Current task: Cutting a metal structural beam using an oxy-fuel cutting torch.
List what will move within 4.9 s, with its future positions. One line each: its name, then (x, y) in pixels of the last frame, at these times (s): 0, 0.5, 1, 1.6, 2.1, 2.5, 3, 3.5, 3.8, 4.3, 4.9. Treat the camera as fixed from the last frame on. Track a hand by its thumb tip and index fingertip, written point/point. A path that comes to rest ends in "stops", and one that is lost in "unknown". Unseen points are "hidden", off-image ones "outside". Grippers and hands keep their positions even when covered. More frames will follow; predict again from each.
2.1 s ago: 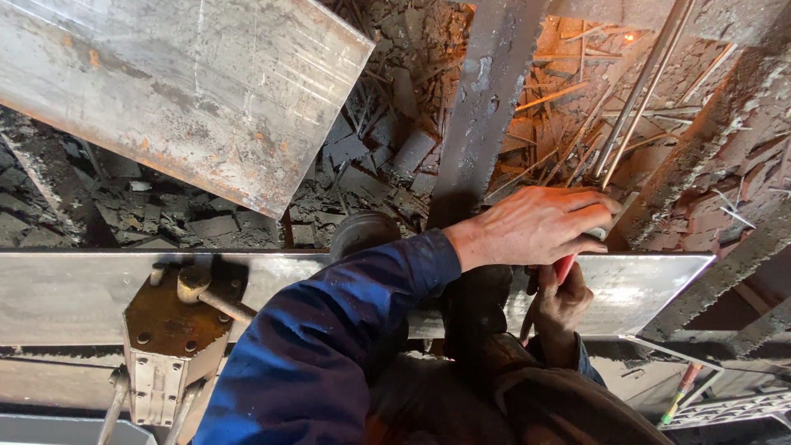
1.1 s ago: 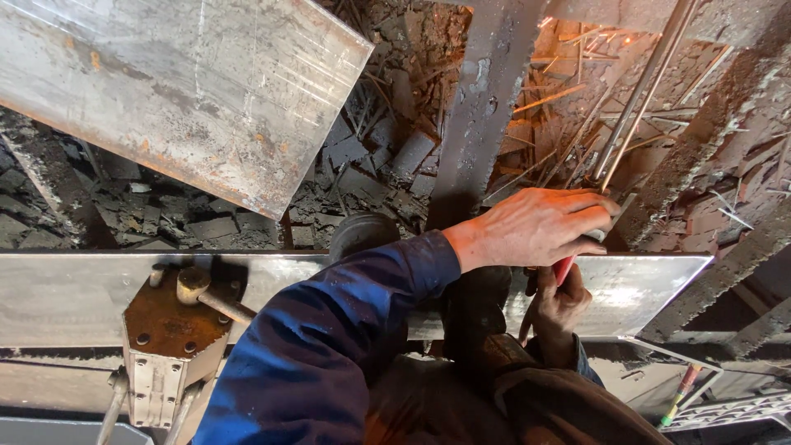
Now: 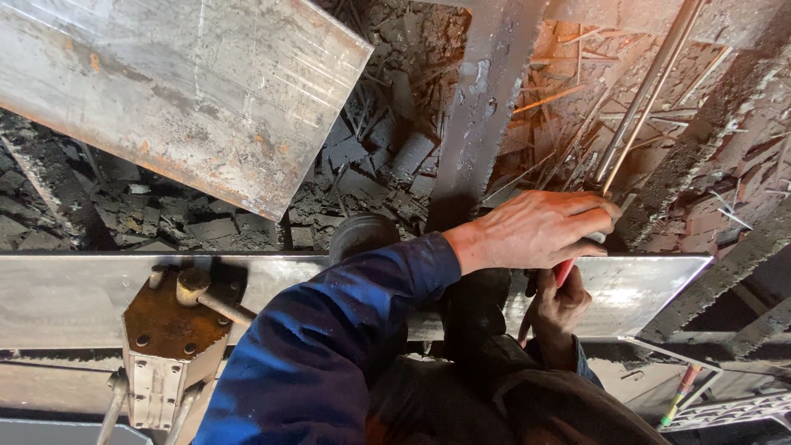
oxy-fuel cutting torch with red handle: (602, 183) (601, 183) (599, 184) (597, 184) (597, 184) (600, 185) (605, 187) (608, 193) (640, 202) (757, 228) (685, 201)
left hand: (598, 261)/(598, 230) (598, 263)/(598, 229) (594, 261)/(599, 232) (577, 255)/(609, 231) (593, 256)/(605, 232) (594, 256)/(606, 233) (597, 259)/(616, 233) (595, 267)/(627, 242) (624, 290)/(677, 252) (454, 308)/(470, 270) (451, 292)/(448, 259)
right hand: (547, 264)/(545, 271) (547, 266)/(544, 271) (546, 265)/(544, 270) (544, 263)/(542, 266) (544, 263)/(542, 266) (545, 263)/(542, 269) (547, 263)/(542, 266) (548, 271)/(542, 269) (584, 286)/(574, 280) (697, 313)/(681, 298) (637, 289)/(624, 285)

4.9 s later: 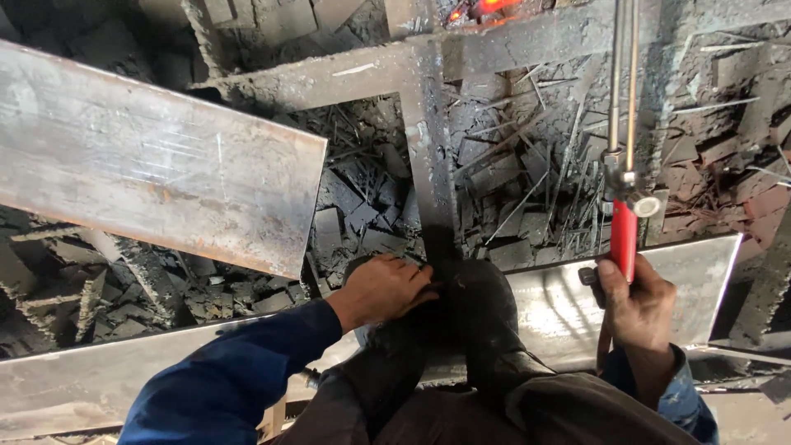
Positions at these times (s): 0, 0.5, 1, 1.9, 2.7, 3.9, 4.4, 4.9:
oxy-fuel cutting torch with red handle: (622, 177) (601, 187) (569, 188) (568, 185) (578, 185) (587, 188) stops
right hand: (606, 266)/(602, 267) (590, 269)/(588, 272) (566, 258)/(569, 266) (565, 255)/(568, 266) (569, 258)/(572, 261) (576, 260)/(576, 271) stops

